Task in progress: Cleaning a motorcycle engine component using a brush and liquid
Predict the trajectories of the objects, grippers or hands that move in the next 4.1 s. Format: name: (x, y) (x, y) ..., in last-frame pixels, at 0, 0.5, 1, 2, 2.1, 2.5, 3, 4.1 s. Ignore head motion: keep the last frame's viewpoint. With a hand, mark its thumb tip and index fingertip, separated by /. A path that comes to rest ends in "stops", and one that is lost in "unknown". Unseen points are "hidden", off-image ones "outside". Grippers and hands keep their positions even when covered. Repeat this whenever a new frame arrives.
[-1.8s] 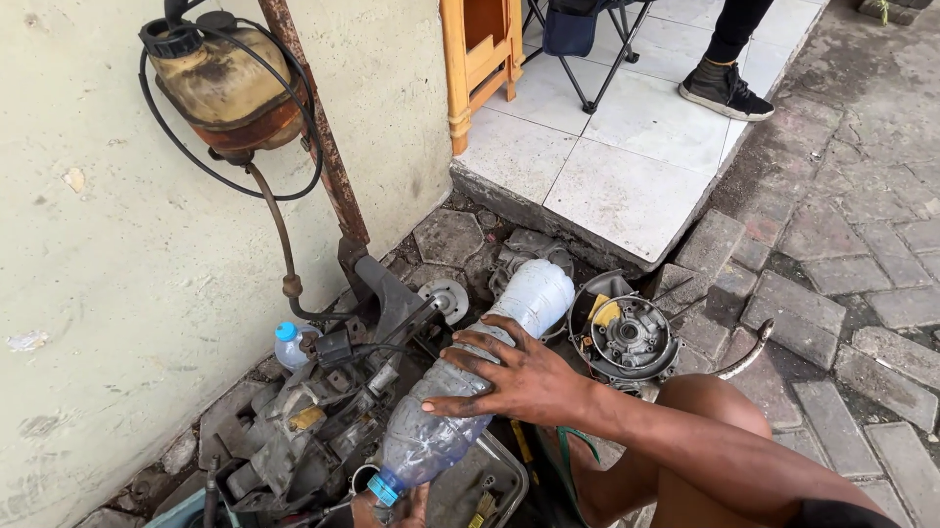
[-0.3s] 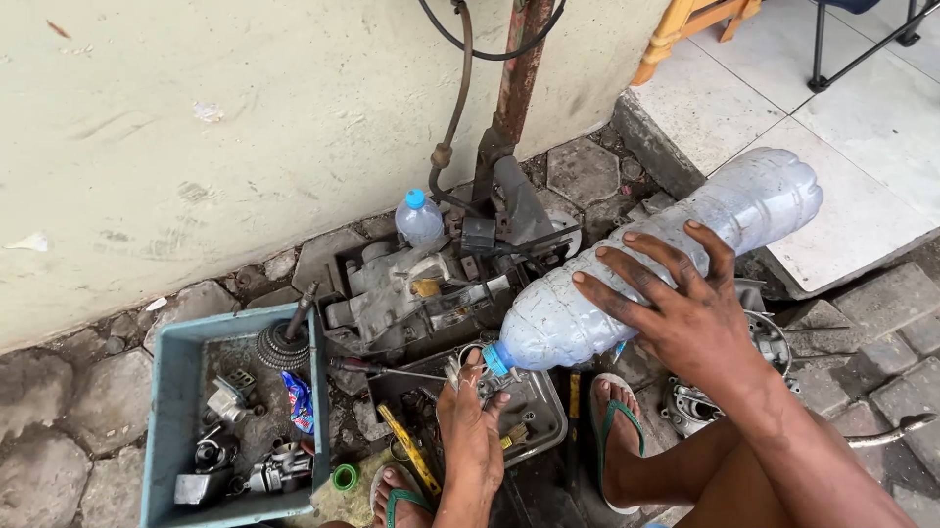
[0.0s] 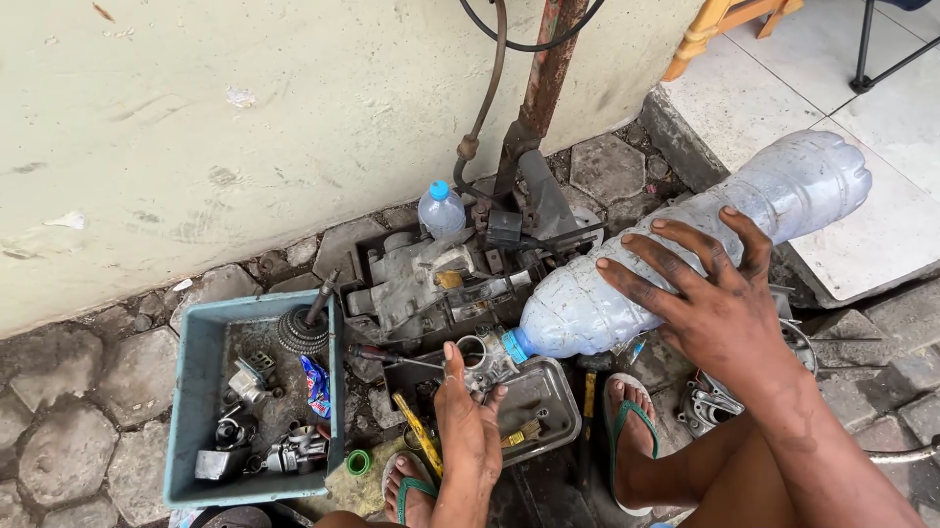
large clear plastic bottle with blue cap: (693, 246) (699, 248) (710, 261) (724, 267) (722, 267) (722, 274) (714, 271) (706, 278)
silver carburetor body: (482, 361) (459, 360) (466, 366) (455, 349) (455, 353) (472, 356) (474, 361) (493, 373)
left hand: (450, 354)/(458, 343) (432, 374)/(435, 357) (421, 367)/(427, 352) (468, 381)/(421, 353) (468, 378)/(430, 350) (473, 382)/(448, 339) (477, 369)/(462, 357) (484, 410)/(494, 377)
right hand: (673, 308)/(604, 263) (667, 326)/(602, 264) (674, 328)/(611, 275) (698, 326)/(631, 273) (701, 331)/(635, 272) (680, 357)/(621, 289) (683, 351)/(623, 282) (689, 346)/(635, 282)

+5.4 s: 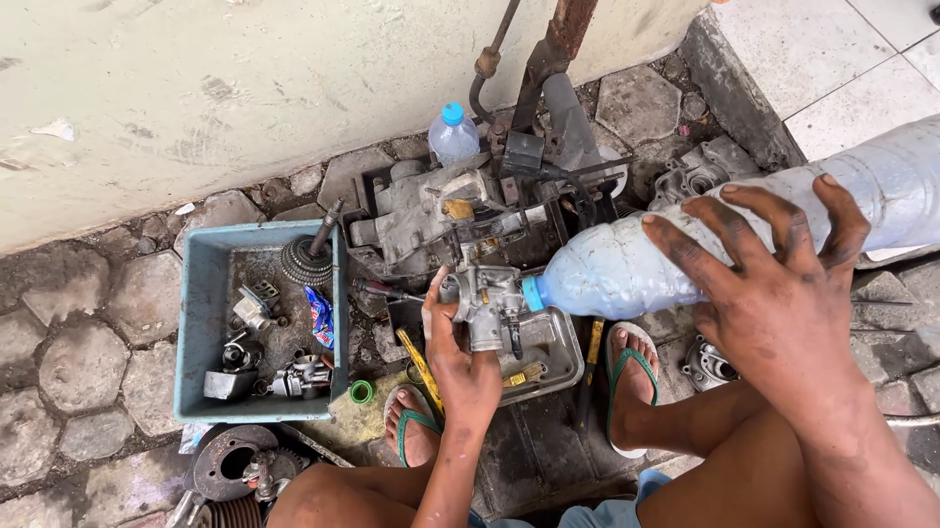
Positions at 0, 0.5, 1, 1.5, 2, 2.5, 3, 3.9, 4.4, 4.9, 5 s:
large clear plastic bottle with blue cap: (746, 223) (740, 228) (742, 229) (746, 236) (749, 237) (739, 242) (732, 247) (815, 192) (819, 207) (826, 205) (816, 204)
silver carburetor body: (486, 302) (475, 299) (479, 302) (478, 307) (475, 306) (475, 309) (469, 311) (510, 353) (505, 343) (498, 338) (502, 332)
left hand: (483, 314)/(474, 302) (473, 319)/(455, 282) (477, 336)/(478, 302) (478, 332)/(489, 300) (472, 327)/(485, 301) (468, 331)/(490, 308) (462, 326)/(477, 348) (510, 372)/(501, 345) (483, 348)/(492, 328) (512, 352)/(498, 341) (495, 343)/(492, 325)
right hand: (708, 299)/(664, 223) (698, 298)/(660, 225) (709, 300)/(668, 221) (709, 296)/(668, 227) (715, 306)/(666, 231) (707, 318)/(657, 236) (708, 313)/(647, 245) (776, 243)/(818, 193) (843, 209)/(875, 166) (839, 189)/(861, 151) (839, 186)/(857, 150)

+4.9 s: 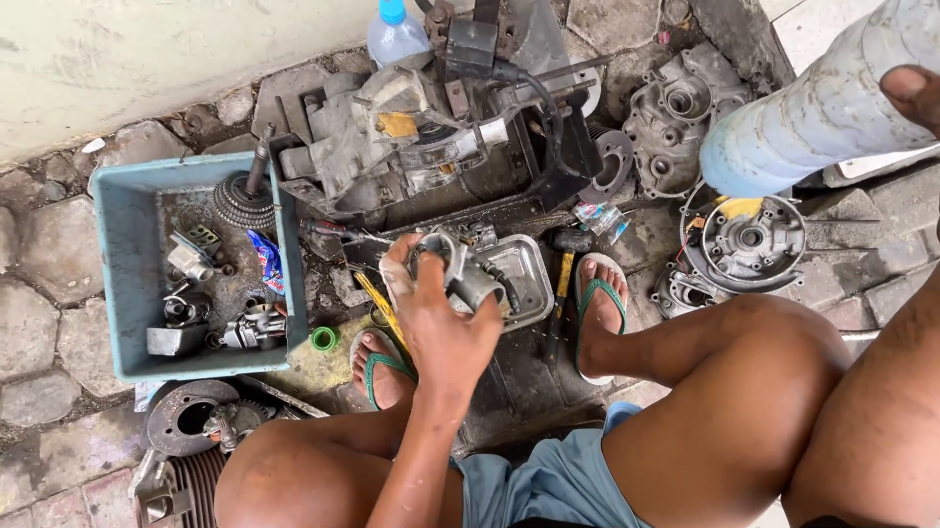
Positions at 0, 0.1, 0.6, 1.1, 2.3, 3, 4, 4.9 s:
large clear plastic bottle with blue cap: (830, 103) (819, 102) (800, 108) (784, 109) (745, 106) (714, 82) (601, 186) (688, 182)
silver carburetor body: (458, 274) (463, 267) (453, 274) (466, 281) (492, 275) (473, 261) (482, 242) (613, 206)
left hand: (474, 289)/(457, 278) (455, 280)/(451, 260) (470, 304)/(447, 270) (469, 300)/(460, 270) (490, 290)/(473, 244) (473, 272)/(424, 254) (487, 249)/(475, 233) (622, 204)/(596, 199)
right hand: (849, 81)/(880, 32) (850, 78)/(875, 32) (843, 87)/(844, 60) (830, 96)/(827, 74) (707, 141)/(778, 78) (631, 143)/(765, 45) (582, 213)/(637, 135) (660, 205)/(708, 173)

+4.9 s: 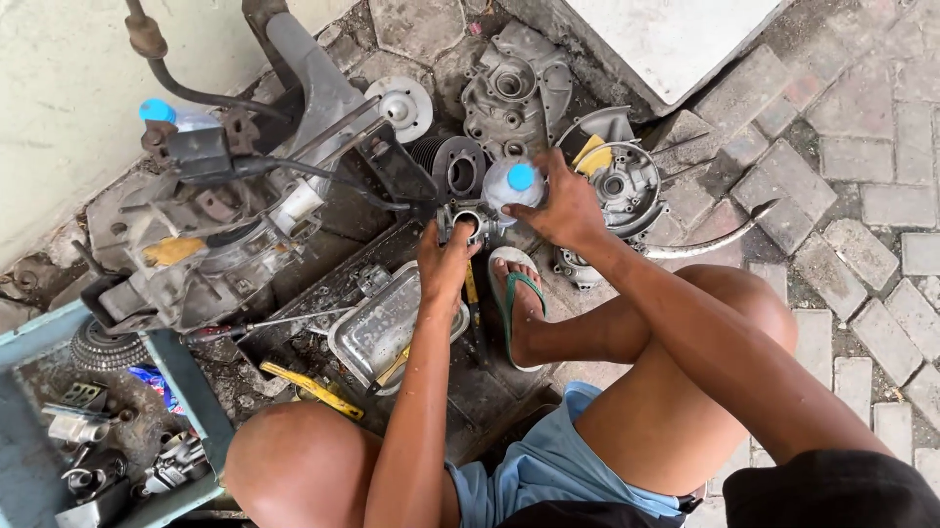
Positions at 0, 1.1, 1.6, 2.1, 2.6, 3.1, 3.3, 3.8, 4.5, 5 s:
large clear plastic bottle with blue cap: (513, 188) (532, 196) stops
silver carburetor body: (467, 226) (382, 287) (330, 346) (340, 329) (351, 321) (313, 324) (291, 320) (241, 334) (244, 403) (323, 417)
yellow paintbrush with black tip: (394, 367) (394, 367) (394, 367) (365, 362) (364, 357) (363, 350) (283, 392) outside outside outside
left hand: (471, 224)/(453, 222) (379, 286)/(367, 290) (341, 342)/(325, 346) (341, 330)/(327, 337) (348, 317)/(322, 322) (281, 330)/(289, 328) (226, 351)/(245, 325) (181, 376)/(204, 349) (234, 411)/(227, 404) (373, 440)/(304, 448)
right hand: (507, 211)/(536, 167) (442, 284)/(439, 253) (406, 362)/(391, 357) (392, 354)/(394, 356) (393, 356)/(399, 350) (373, 330)/(386, 315) (359, 300)/(358, 280) (343, 340)/(321, 328) (370, 390)/(342, 377) (387, 441)/(344, 419)

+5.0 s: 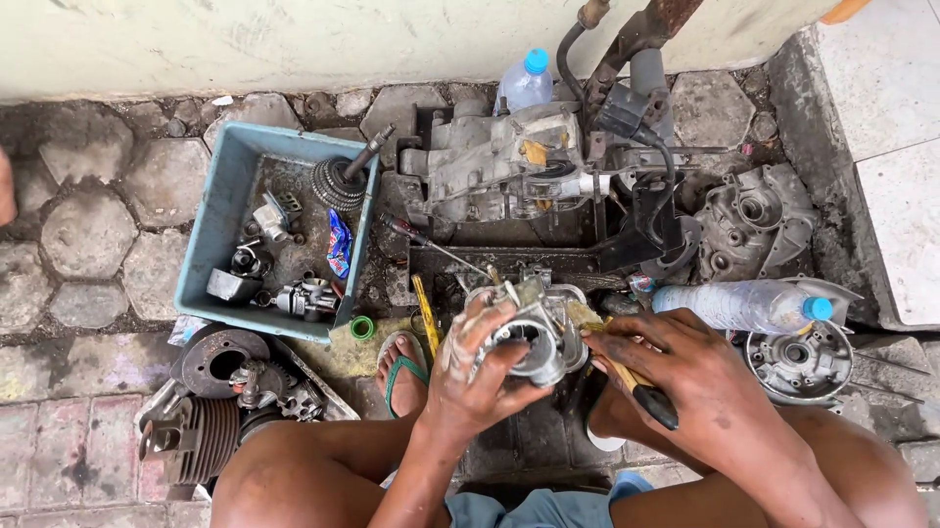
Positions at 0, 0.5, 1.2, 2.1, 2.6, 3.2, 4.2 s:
silver carburetor body: (529, 334) (510, 323) (478, 287) (498, 258) (497, 274) stops
yellow paintbrush with black tip: (620, 367) (611, 381) (567, 316) (577, 311) (570, 313) (592, 315) (595, 301)
left hand: (556, 381)/(521, 343) (538, 364)/(466, 289) (483, 275)/(452, 285) (501, 256)/(475, 268) (494, 271)/(500, 294) (545, 299)/(534, 276) (547, 283)/(527, 266)
right hand: (602, 386)/(584, 344) (599, 406)/(577, 355) (562, 336)/(551, 325) (587, 337)/(576, 321) (576, 334)/(570, 322) (596, 347)/(595, 332) (588, 322)/(591, 328)

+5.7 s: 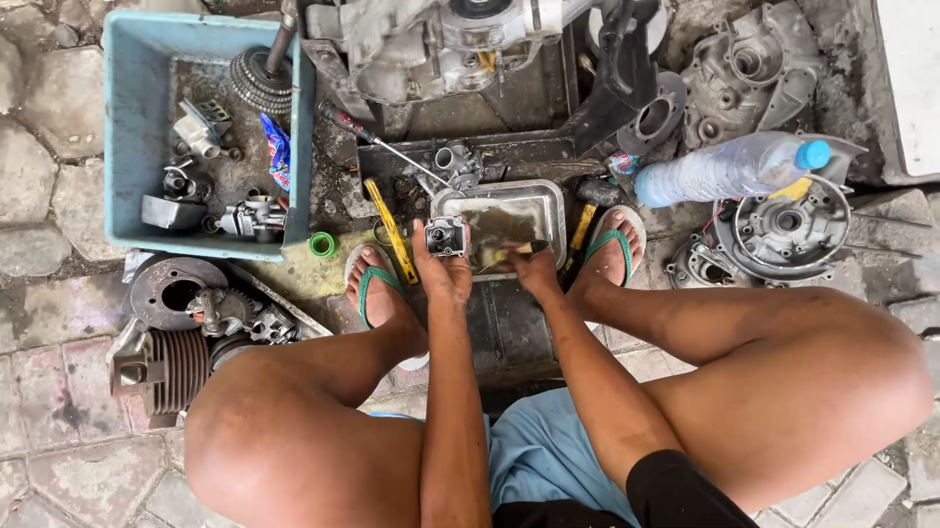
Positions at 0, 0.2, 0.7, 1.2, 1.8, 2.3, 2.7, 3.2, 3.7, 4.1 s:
yellow paintbrush with black tip: (520, 249) (527, 249) (509, 247) (515, 240) (533, 243) (531, 176) outside outside outside outside
small square metal float bowl: (445, 238) (445, 234) (445, 240) (444, 244) (450, 247) (451, 230) (477, 36) outside outside outside
left hand: (415, 217)/(433, 219) (416, 219)/(431, 221) (414, 224)/(430, 228) (417, 223)/(434, 230) (425, 225)/(440, 232) (423, 207)/(440, 210) outside outside outside outside
right hand: (494, 246)/(504, 246) (512, 251)/(516, 246) (499, 249)/(501, 243) (499, 246)/(500, 237) (525, 234)/(528, 232) (520, 175)/(515, 167) outside outside outside outside

